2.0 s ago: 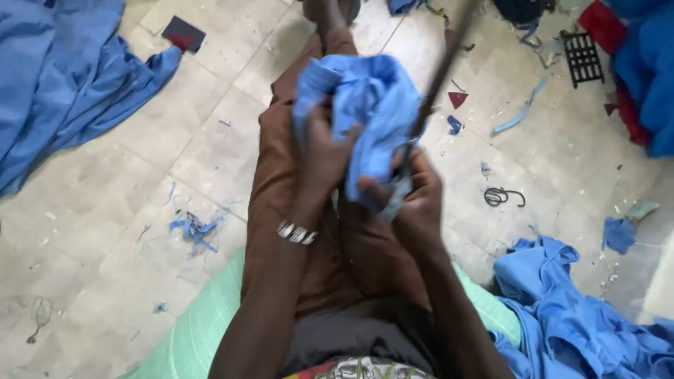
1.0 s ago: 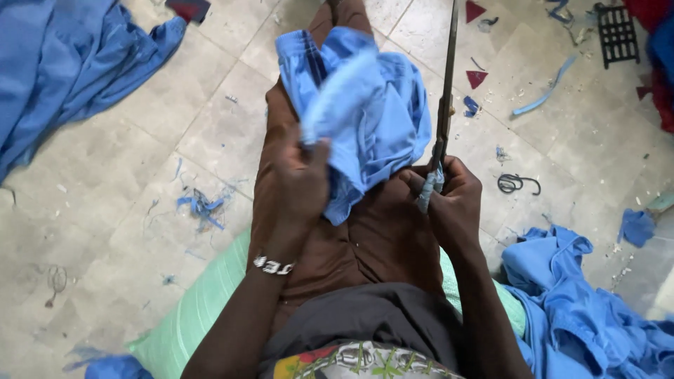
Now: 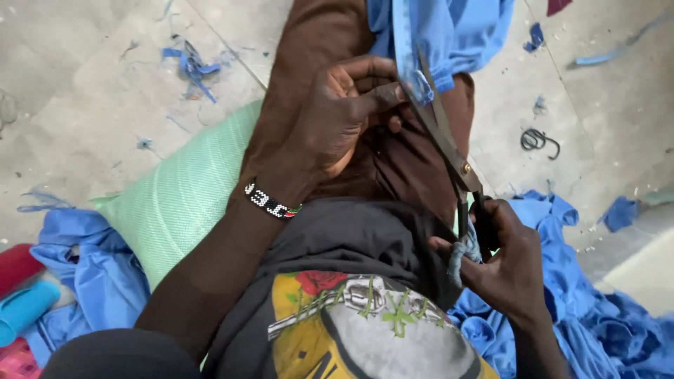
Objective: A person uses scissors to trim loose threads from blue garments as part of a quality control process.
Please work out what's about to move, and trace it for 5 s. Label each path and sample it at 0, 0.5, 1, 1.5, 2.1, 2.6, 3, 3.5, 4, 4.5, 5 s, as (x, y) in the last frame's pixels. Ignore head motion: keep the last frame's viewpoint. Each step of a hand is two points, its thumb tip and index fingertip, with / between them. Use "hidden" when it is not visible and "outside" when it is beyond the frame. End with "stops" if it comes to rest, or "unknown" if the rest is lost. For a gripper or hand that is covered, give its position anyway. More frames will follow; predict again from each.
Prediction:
large metal scissors: (461, 171) (440, 159) (413, 143) (414, 121) (412, 125) (411, 125) (421, 124) (395, 155) (391, 146) (393, 140) (379, 136)
light blue zip jacket: (442, 32) (451, 24) (444, 15) (428, 16) (421, 18) (419, 19) (429, 17) (430, 18) (432, 16) stops
left hand: (402, 94)/(409, 79) (408, 115)/(400, 111) (375, 119)/(364, 106) (348, 85)/(336, 23) (233, 67)/(229, 59) (328, 96)/(325, 90) (348, 29)/(338, 33) (324, 17)/(325, 24) (339, 18)/(338, 15) (327, 18)/(329, 10) (329, 31)/(327, 19)
right hand: (435, 247)/(469, 224) (417, 232)/(459, 208) (432, 232)/(430, 198) (414, 188)/(420, 190) (415, 188)/(417, 191) (419, 188)/(416, 189) (430, 189)/(429, 185) (429, 209)/(418, 219) (427, 198)/(412, 211) (436, 194)/(410, 206) (412, 191)/(395, 200)

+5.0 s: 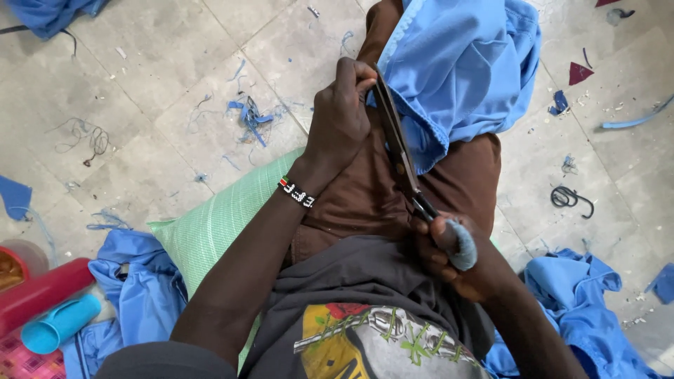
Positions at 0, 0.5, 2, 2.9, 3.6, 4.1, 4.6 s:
large metal scissors: (408, 171) (472, 179) (537, 51) (585, 75) (452, 58) (451, 45) (436, 46)
light blue zip jacket: (460, 72) (455, 75) (463, 49) (437, 67) (451, 64) (442, 62) (449, 58)
left hand: (368, 83)/(367, 75) (304, 71)/(288, 107) (458, 150)/(448, 141) (371, 72)/(373, 77) (381, 142)/(393, 110) (385, 110)/(396, 94) (368, 110)/(382, 88)
right hand: (437, 221)/(421, 229) (462, 260)/(466, 245) (476, 111)/(486, 104) (490, 129)/(520, 135) (418, 132)/(418, 127) (418, 114)/(440, 104) (400, 116)/(416, 107)

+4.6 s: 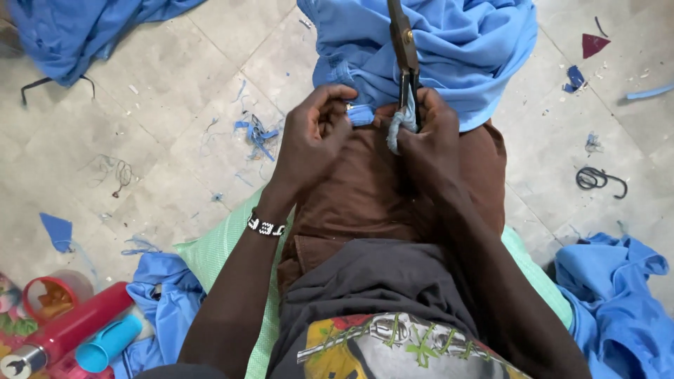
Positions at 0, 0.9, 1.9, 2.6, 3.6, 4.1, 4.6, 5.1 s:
large metal scissors: (405, 44) (404, 51) (427, 82) (427, 197) (417, 195) (407, 199) (443, 204) (446, 212)
light blue zip jacket: (423, 53) (423, 56) (416, 58) (414, 64) (418, 64) (417, 64) (414, 65) (418, 72)
left hand: (346, 118)/(356, 94) (348, 117)/(355, 119) (340, 110)/(341, 109) (338, 115)/(336, 106) (339, 118)/(343, 116) (335, 122)/(337, 117) (232, 84)/(226, 114) (362, 147)/(349, 157)
right hand: (380, 119)/(396, 108) (372, 122)/(393, 113) (411, 164)/(423, 146) (468, 240)/(461, 256) (456, 241)/(452, 245) (450, 239)/(444, 252) (464, 282)/(463, 266) (469, 269)/(463, 274)

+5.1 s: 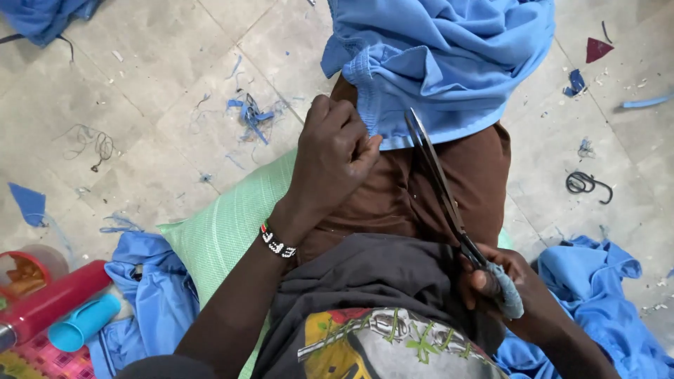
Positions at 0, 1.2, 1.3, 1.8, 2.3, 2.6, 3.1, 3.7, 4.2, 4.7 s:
large metal scissors: (453, 213) (470, 243) (468, 243) (461, 228) (416, 260) (416, 258) (389, 244) stops
light blue zip jacket: (440, 63) (445, 65) (445, 61) (443, 67) (443, 67) (445, 63) (439, 59) (427, 56) (434, 100) (420, 108)
left hand: (376, 140)/(361, 149) (400, 126)/(410, 117) (400, 127)/(405, 120) (318, 129)/(321, 134) (370, 118)/(380, 109) (384, 125)/(388, 119) (228, 166)/(208, 210) (432, 203)/(453, 180) (463, 329)/(465, 317) (491, 276)/(513, 240)
right hand: (474, 273)/(465, 276) (511, 291)/(487, 308) (514, 294)/(482, 305) (493, 278)/(474, 290) (471, 327)/(457, 305) (477, 313)/(462, 304) (435, 259)/(412, 234) (461, 185)/(469, 178) (538, 93)/(523, 80) (537, 57)/(525, 66)

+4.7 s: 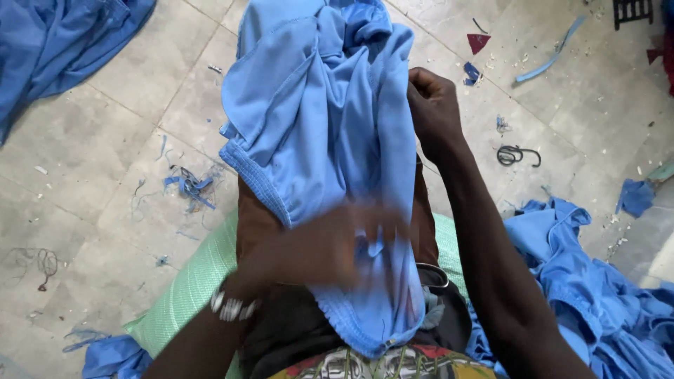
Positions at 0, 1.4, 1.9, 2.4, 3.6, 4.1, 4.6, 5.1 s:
light blue zip jacket: (326, 142) (318, 167) (322, 158) (327, 168) (346, 168) (361, 150) (344, 149) (296, 118)
left hand: (394, 293)/(407, 252) (349, 90)/(341, 81) (361, 95)/(352, 78) (366, 82)/(357, 85) (471, 77)/(477, 86) unknown
right hand: (397, 80)/(391, 89) (391, 121)/(386, 121) (385, 126)/(381, 114) (398, 127)/(398, 115) (494, 67)/(484, 79) (439, 217)/(442, 226) (471, 239)/(475, 222) (305, 227)/(294, 213)

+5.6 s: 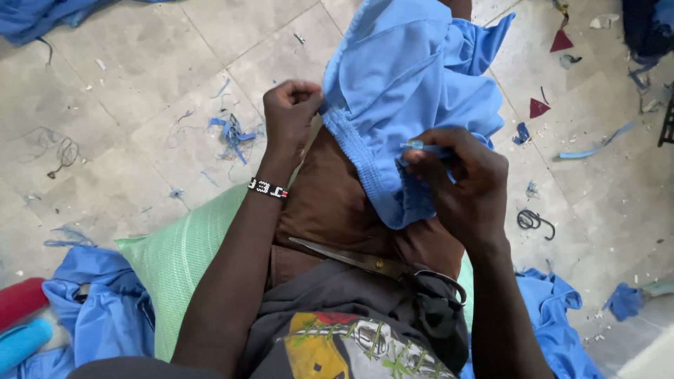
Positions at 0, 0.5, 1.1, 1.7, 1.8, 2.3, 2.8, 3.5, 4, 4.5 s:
light blue zip jacket: (411, 95) (411, 91) (433, 102) (433, 121) (433, 121) (436, 127) (437, 137) (433, 137) (384, 174) (409, 159)
left hand: (325, 97)/(320, 86) (317, 91)/(315, 88) (395, 161)/(393, 203) (420, 170)/(385, 219) (419, 177)/(387, 226) (421, 180)/(386, 224) (432, 213)/(395, 249) (412, 235)/(394, 255) (214, 222)/(204, 224) (428, 87)/(459, 47)
right hand: (406, 158)/(417, 146) (397, 162)/(407, 147) (409, 175)/(398, 156) (402, 212)/(408, 212) (409, 207)/(412, 207) (408, 207)/(416, 213) (426, 234)/(430, 237) (463, 193)/(458, 191) (521, 165)/(540, 159) (500, 187)/(550, 157)

